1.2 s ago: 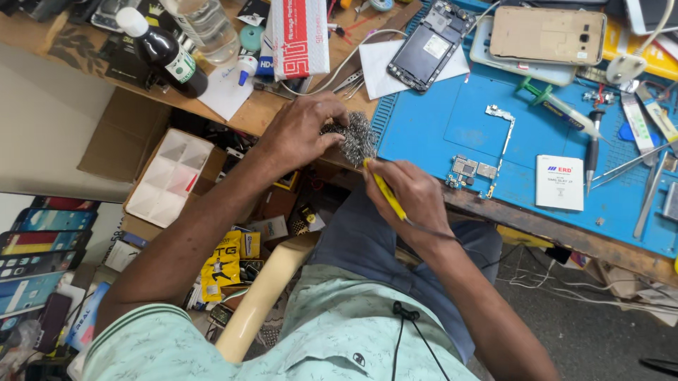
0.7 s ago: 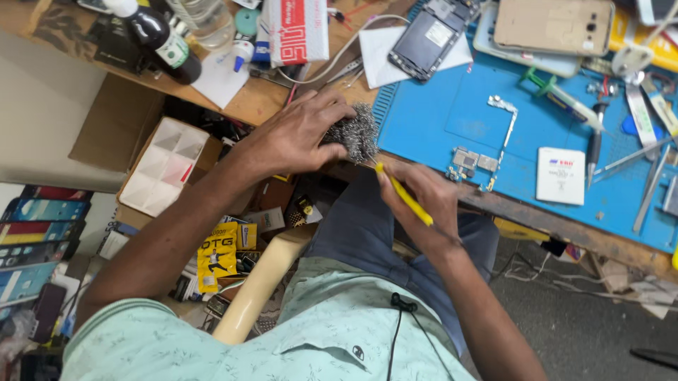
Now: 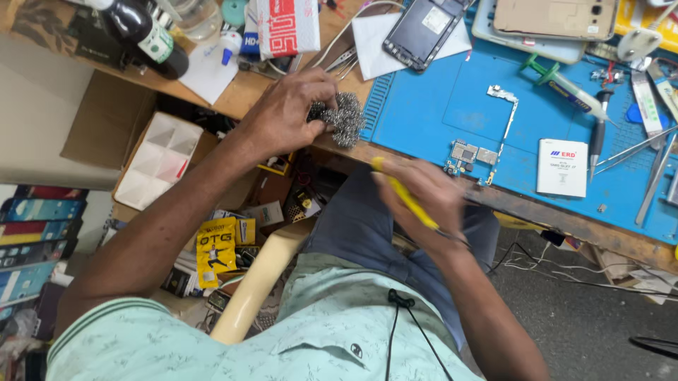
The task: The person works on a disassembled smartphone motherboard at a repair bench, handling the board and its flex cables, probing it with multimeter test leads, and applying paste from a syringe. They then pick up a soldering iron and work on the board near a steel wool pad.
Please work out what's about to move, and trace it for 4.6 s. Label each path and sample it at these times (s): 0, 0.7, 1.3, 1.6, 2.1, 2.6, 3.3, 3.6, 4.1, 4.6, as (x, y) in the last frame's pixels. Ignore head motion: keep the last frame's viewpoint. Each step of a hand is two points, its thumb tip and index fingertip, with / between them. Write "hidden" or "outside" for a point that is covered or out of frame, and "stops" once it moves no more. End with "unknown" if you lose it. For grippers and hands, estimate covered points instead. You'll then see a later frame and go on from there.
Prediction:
yellow soldering iron: (402, 192) (387, 179) (368, 186) (443, 174) (420, 165) (388, 191) (604, 289) (639, 250) (607, 200) (588, 188)
steel wool pad: (342, 119) (339, 117) (337, 122) (337, 123) (336, 124) (337, 128) (335, 103) (322, 86) stops
left hand: (323, 124)/(324, 105) (319, 120)/(337, 93) (311, 112)/(334, 100) (311, 129)/(341, 96) (331, 142)/(338, 103) (329, 134)/(333, 103) (334, 112)/(342, 80) (426, 124)/(442, 100) (382, 75)/(386, 53) (531, 38)/(546, 10)
right hand: (384, 186)/(387, 174) (380, 169)/(384, 155) (364, 183)/(362, 168) (434, 157)/(421, 152) (394, 152)/(397, 143) (364, 169)/(371, 158) (581, 257)/(592, 251) (630, 223)/(645, 217) (596, 176)/(612, 170) (542, 178)/(613, 149)

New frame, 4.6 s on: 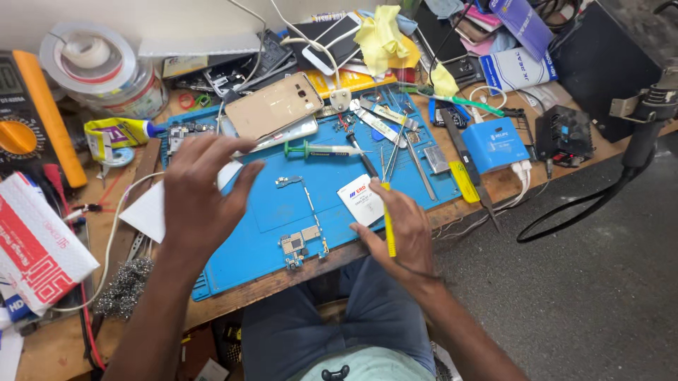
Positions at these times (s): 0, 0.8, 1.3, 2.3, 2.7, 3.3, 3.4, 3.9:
yellow soldering iron: (388, 212) (354, 106) (371, 99) (317, 192) (320, 261) (303, 260) stops
worn metal cutter blade: hidden hidden hidden (250, 204) (230, 222) stops
left hand: (261, 166)/(252, 149) (267, 125)/(260, 113) (272, 127)/(264, 113) (238, 221)/(237, 208) (237, 245)/(235, 236) stops
right hand: (361, 222)/(377, 182) (356, 109)/(334, 70) (360, 122)/(346, 76) (300, 201)/(285, 168) (298, 256)/(289, 241) (280, 258)/(272, 241) stops

